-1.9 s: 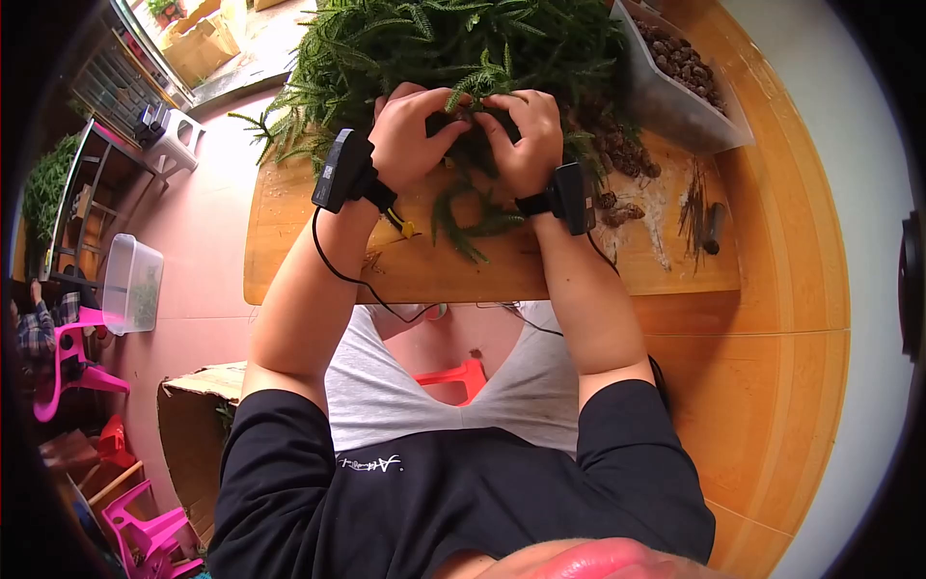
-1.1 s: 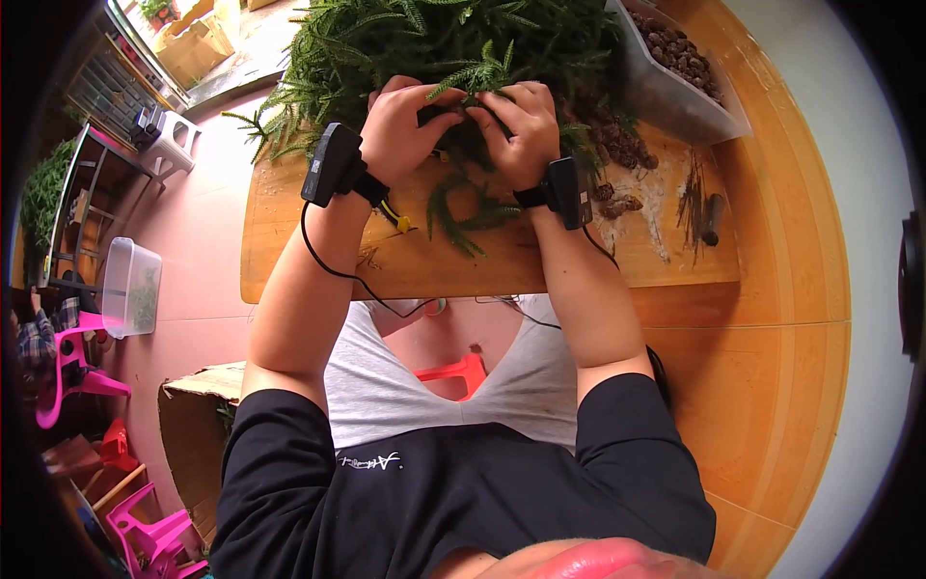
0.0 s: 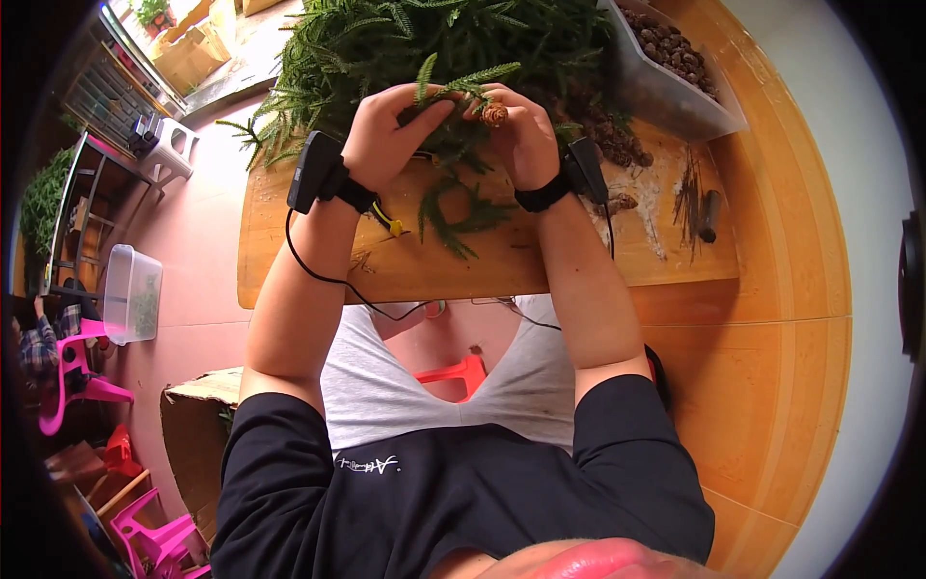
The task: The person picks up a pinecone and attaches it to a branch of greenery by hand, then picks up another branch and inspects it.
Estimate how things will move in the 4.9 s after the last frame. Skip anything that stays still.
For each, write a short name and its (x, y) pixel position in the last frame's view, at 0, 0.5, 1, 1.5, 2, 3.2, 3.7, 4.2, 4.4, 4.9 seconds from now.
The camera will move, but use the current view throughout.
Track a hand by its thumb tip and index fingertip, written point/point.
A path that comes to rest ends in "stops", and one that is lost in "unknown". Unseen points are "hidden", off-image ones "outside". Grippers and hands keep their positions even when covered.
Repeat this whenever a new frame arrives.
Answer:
green sprig with attached pinecone: (460, 93) (375, 72) (163, 409) hidden hidden hidden hidden hidden hidden hidden
green conifer sprig: hidden hidden hidden hidden hidden (431, 118) (444, 117) (432, 100) (419, 98) (419, 103)
left hand: (443, 109)/(450, 97) (367, 85)/(365, 67) (155, 410)/(142, 403) (241, 317)/(234, 304) (431, 126)/(430, 110) (409, 101)/(412, 97) (442, 133)/(434, 105) (425, 112)/(428, 97) (412, 107)/(414, 96) (411, 107)/(411, 99)
right hand: (500, 103)/(471, 101) (513, 85)/(497, 81) (510, 83)/(503, 77) (497, 95)/(492, 90) (482, 100)/(479, 96) (451, 130)/(451, 114) (462, 123)/(460, 122) (460, 110)/(459, 101) (501, 89)/(502, 81) (545, 107)/(553, 103)

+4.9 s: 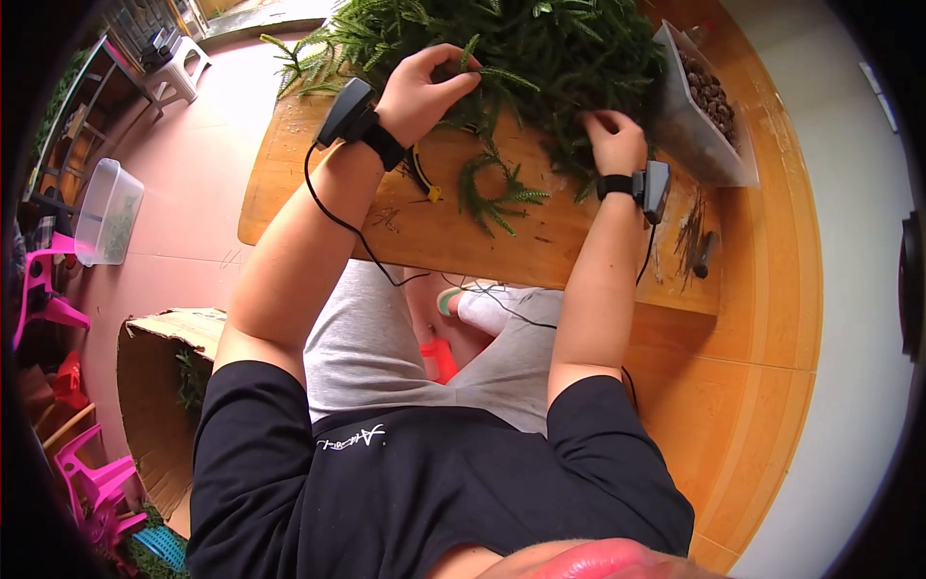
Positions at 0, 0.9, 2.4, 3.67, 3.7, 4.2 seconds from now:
green conifer sprig: (483, 75) (490, 72) (482, 74) (497, 113) (498, 113) (507, 106)
small brown wired pinecone: hidden hidden (566, 86) (542, 99) (543, 99) (561, 91)
left hand: (476, 77)/(476, 69) (477, 72)/(475, 65) (481, 78)/(488, 63) (502, 87)/(508, 46) (509, 88)/(517, 47) (499, 109)/(506, 91)
right hand: (591, 113)/(596, 112) (553, 104)/(575, 87) (587, 89)/(573, 72) (567, 87)/(539, 84) (568, 87)/(540, 84) (584, 86)/(554, 88)

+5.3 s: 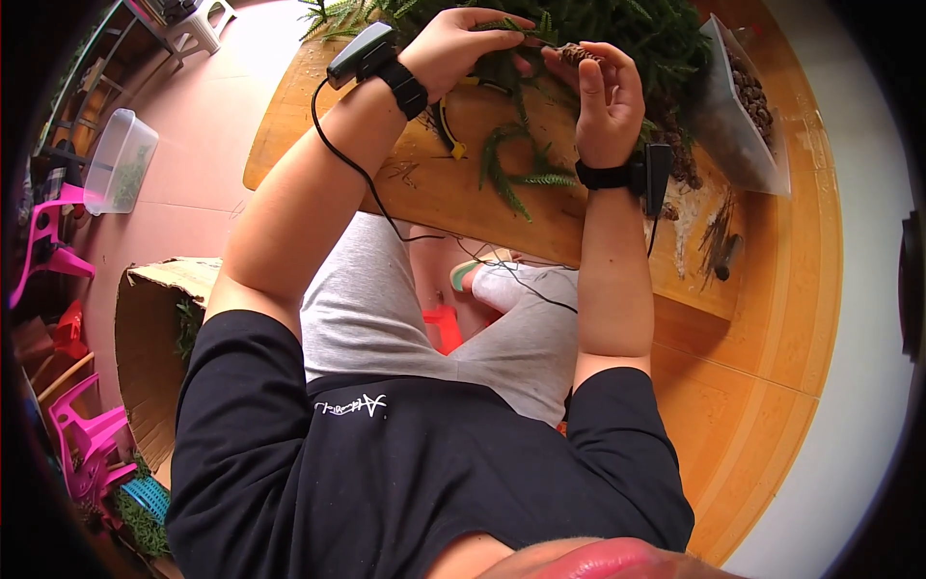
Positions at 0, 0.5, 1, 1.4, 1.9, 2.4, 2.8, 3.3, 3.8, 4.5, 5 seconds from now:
green conifer sprig: (530, 41) (534, 51) (538, 53) (538, 51) (533, 48) (540, 37) (559, 46) (553, 26) (552, 30) (554, 28) (547, 38)
small brown wired pinecone: (576, 55) (575, 56) (572, 59) (570, 57) (650, 94) (566, 75) (600, 65) (605, 76) (579, 74) (540, 87) (534, 84)
left hand: (522, 34)/(534, 30) (520, 38)/(537, 25) (517, 37)/(535, 19) (520, 37)/(537, 22) (514, 24)/(524, 7) (511, 26)/(528, 23) (538, 67)/(541, 40) (514, 30)/(519, 20) (532, 38)/(545, 19) (530, 34)/(539, 24) (521, 47)/(529, 28)
right hand: (589, 60)/(581, 42) (578, 65)/(584, 50) (573, 66)/(583, 48) (569, 65)/(580, 46) (665, 78)/(640, 65) (590, 62)/(560, 63) (633, 62)/(601, 54) (640, 68)/(601, 59) (604, 64)/(584, 55) (541, 79)/(548, 70) (538, 79)/(545, 70)

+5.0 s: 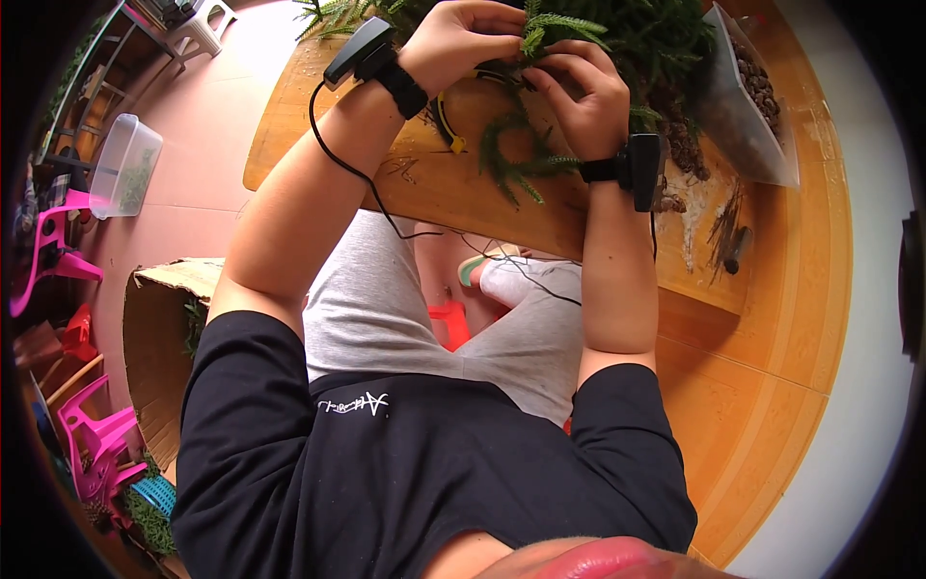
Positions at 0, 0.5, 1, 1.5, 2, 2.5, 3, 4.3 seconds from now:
green conifer sprig: (544, 29) (538, 17) (542, 15) (539, 11) (519, 16) (516, 26) (513, 29) (519, 15)
small brown wired pinecone: (532, 75) (545, 67) (546, 65) (537, 69) (535, 68) (540, 69) (570, 68) (577, 53)
left hand: (517, 38)/(525, 19) (521, 29)/(533, 21) (519, 27)/(534, 12) (503, 8)/outside (518, 25)/(528, 12) (503, 8)/(519, 17) (511, 20)/(515, 36) (504, 5)/outside
right hand: (536, 70)/(544, 60) (552, 65)/(557, 55) (543, 73)/(552, 53) (540, 75)/(550, 59) (546, 67)/(550, 53) (549, 66)/(553, 51) (591, 52)/(577, 52) (593, 47)/(595, 52)

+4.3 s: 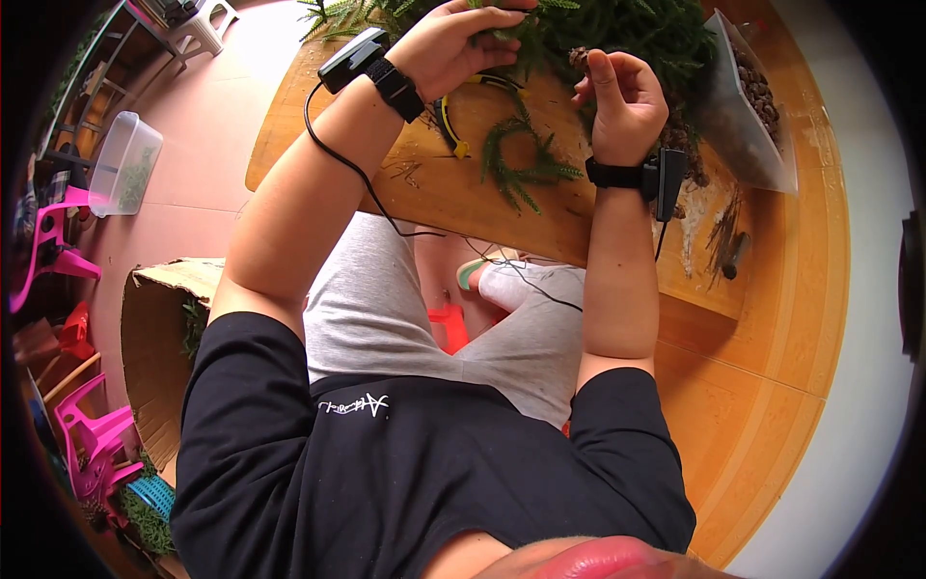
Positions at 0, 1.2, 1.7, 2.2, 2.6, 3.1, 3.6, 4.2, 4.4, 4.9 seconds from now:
green conifer sprig: (524, 20) (518, 23) (524, 26) (528, 30) (529, 25) (521, 37) (527, 43) (552, 80) (552, 75) (531, 47)
small brown wired pinecone: (580, 59) (577, 61) (592, 60) (591, 64) (623, 64) (570, 71) (573, 72) (591, 68) (601, 67) (572, 77)
left hand: (509, 10)/(530, 5) (520, 23)/(527, 27) (510, 22)/(524, 29) (510, 23)/(523, 29) (512, 24)/(520, 29) (529, 51)/(528, 44) (529, 54)/outside (541, 80)/(541, 60) (544, 76)/(539, 62) (531, 42)/(526, 38)
right hand: (596, 54)/(598, 58) (592, 61)/(598, 54) (611, 59)/(615, 55) (616, 54)/(611, 54) (647, 61)/(637, 55) (596, 61)/(582, 52) (600, 61)/(584, 51) (619, 58)/(605, 53) (628, 59)/(611, 52) (600, 66)/(586, 57)

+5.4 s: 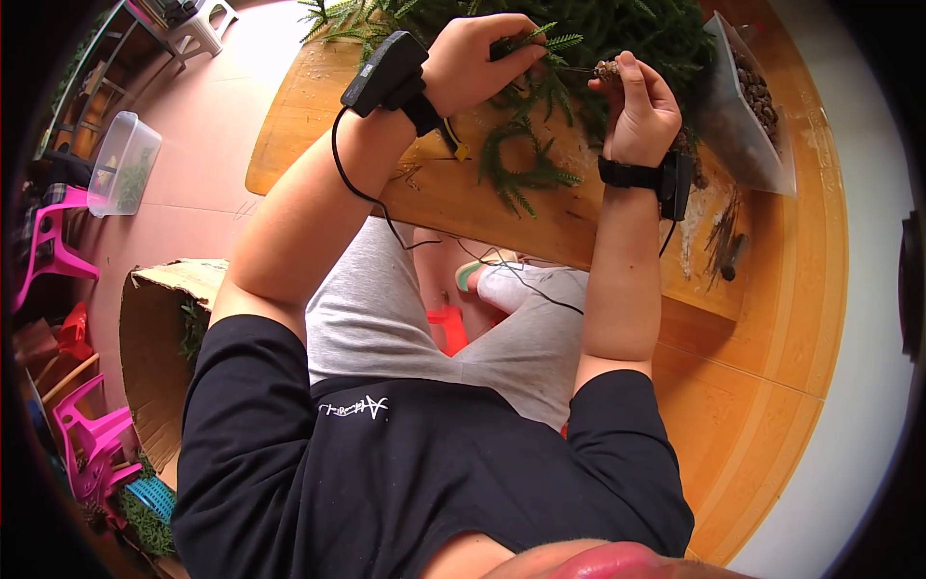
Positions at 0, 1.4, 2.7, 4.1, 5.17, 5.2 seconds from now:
small brown wired pinecone: (608, 72) (571, 71) (571, 65) (566, 41) (547, 42) (547, 42)
right hand: (627, 57)/(624, 53) (589, 62)/(581, 55) (561, 66)/(576, 44) (545, 70)/(562, 53) (543, 78)/(549, 65) (543, 78)/(550, 64)

